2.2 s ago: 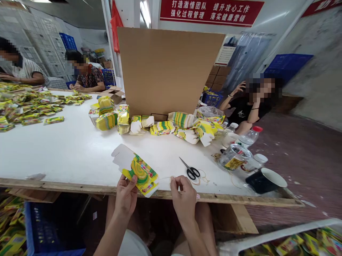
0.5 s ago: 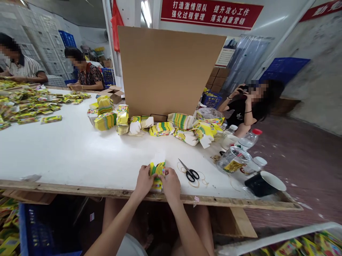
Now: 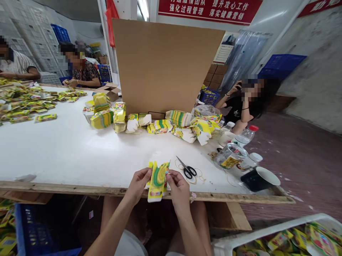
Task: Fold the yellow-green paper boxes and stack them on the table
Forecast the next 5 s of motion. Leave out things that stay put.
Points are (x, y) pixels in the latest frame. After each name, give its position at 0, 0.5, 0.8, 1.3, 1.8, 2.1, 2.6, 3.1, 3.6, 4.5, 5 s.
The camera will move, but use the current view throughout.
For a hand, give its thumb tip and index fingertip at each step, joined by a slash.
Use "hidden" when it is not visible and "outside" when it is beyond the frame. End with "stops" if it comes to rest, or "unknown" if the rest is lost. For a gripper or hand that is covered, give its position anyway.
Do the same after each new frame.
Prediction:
yellow-green paper box: (158, 181) (161, 197) (162, 201) (164, 201) (167, 213) (165, 208) (164, 212) (168, 216) hidden hidden hidden
left hand: (152, 170)/(157, 172) (157, 189)/(165, 181) (160, 191)/(163, 183) (162, 195)/(156, 176) (165, 210)/(162, 181) (164, 204)/(164, 185) (164, 206)/(165, 185) (170, 210)/(170, 189) (162, 189)/(161, 175) (157, 188)/(166, 186) (163, 190)/(155, 171)
right hand: (168, 173)/(167, 172) (168, 188)/(166, 182) (166, 197)/(167, 187) (169, 196)/(172, 184) (176, 195)/(175, 192) (177, 196)/(171, 190) (167, 202)/(168, 190) (173, 199)/(172, 189) (206, 203)/(204, 198) (167, 190)/(165, 188) (170, 193)/(173, 186)

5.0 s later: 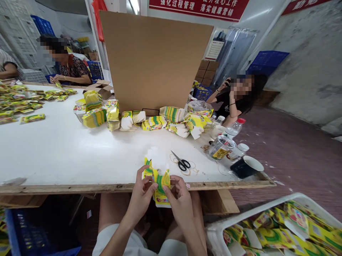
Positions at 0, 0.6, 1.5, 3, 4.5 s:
yellow-green paper box: (162, 188) (165, 203) (168, 203) hidden hidden
yellow-green paper box: hidden hidden hidden (153, 181) (164, 194)
left hand: (158, 182)/(151, 165) (163, 198)/(160, 173) (167, 196)/(167, 178) (148, 171)/(157, 173) (162, 188)/(162, 173)
right hand: (165, 184)/(168, 178) (174, 183)/(173, 176) (172, 184)/(170, 180) (161, 181)/(161, 180) (173, 180)/(169, 174)

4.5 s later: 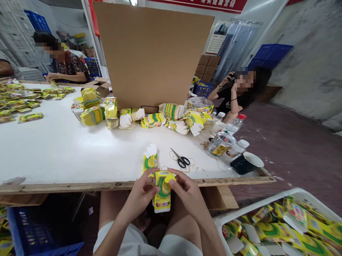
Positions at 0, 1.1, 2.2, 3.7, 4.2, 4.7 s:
yellow-green paper box: (162, 191) (231, 219) hidden hidden hidden hidden
yellow-green paper box: hidden hidden (153, 180) (162, 192) (165, 196) hidden
left hand: (161, 186)/(161, 171) (161, 181)/(162, 169) (148, 173)/(158, 171) (160, 186)/(162, 172) (164, 190)/(163, 174) (153, 178)/(154, 167)
right hand: (171, 178)/(167, 172) (222, 197)/(223, 192) (160, 177)/(159, 176) (166, 182)/(165, 172) (168, 178)/(166, 174) (206, 189)/(205, 186)

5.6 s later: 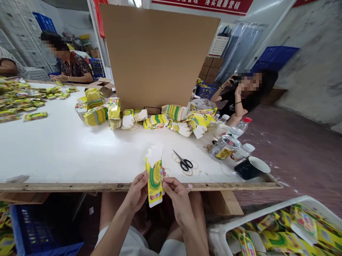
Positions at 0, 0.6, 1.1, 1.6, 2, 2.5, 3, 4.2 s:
yellow-green paper box: (155, 182) (154, 187) (153, 195) (153, 190) (161, 190) (163, 202) (164, 198) (260, 218)
left hand: (150, 173)/(156, 173) (151, 175)/(158, 177) (153, 179)/(163, 183) (155, 177)/(158, 174) (157, 179)/(157, 173) (158, 188)/(159, 178) (159, 187)/(161, 174) (158, 180)/(160, 170)
right hand: (162, 182)/(162, 181) (166, 180)/(164, 172) (168, 177)/(163, 172) (164, 179)/(166, 168) (164, 179)/(165, 178) (171, 182)/(169, 181) (177, 180)/(170, 178) (237, 203)/(239, 200)

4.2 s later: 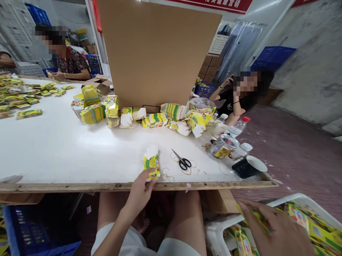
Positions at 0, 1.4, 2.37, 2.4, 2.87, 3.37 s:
yellow-green paper box: hidden (155, 183) (160, 193) (160, 195) (163, 197) (163, 196)
left hand: (156, 179)/(158, 170) (151, 176)/(156, 172) (156, 188)/(156, 173) (156, 189)/(157, 175) (159, 191)/(155, 167) (161, 189)/(161, 173)
right hand: (235, 203)/(237, 199) (158, 184)/(159, 181) (166, 184)/(165, 172) (166, 184)/(164, 174) (171, 178)/(170, 169) (165, 184)/(165, 174)

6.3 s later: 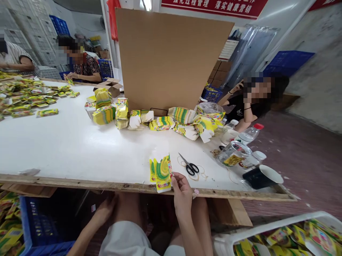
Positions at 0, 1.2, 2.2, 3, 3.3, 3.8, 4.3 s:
yellow-green paper box: (164, 173) (158, 196) (165, 210) (189, 221) hidden hidden hidden
yellow-green paper box: hidden hidden hidden hidden hidden (163, 167) (162, 187)
right hand: (173, 176)/(172, 175) (163, 199)/(163, 196) (172, 197)/(169, 184) (202, 207)/(201, 203) (214, 204)/(213, 200) (168, 170)/(171, 174) (169, 189)/(168, 186)

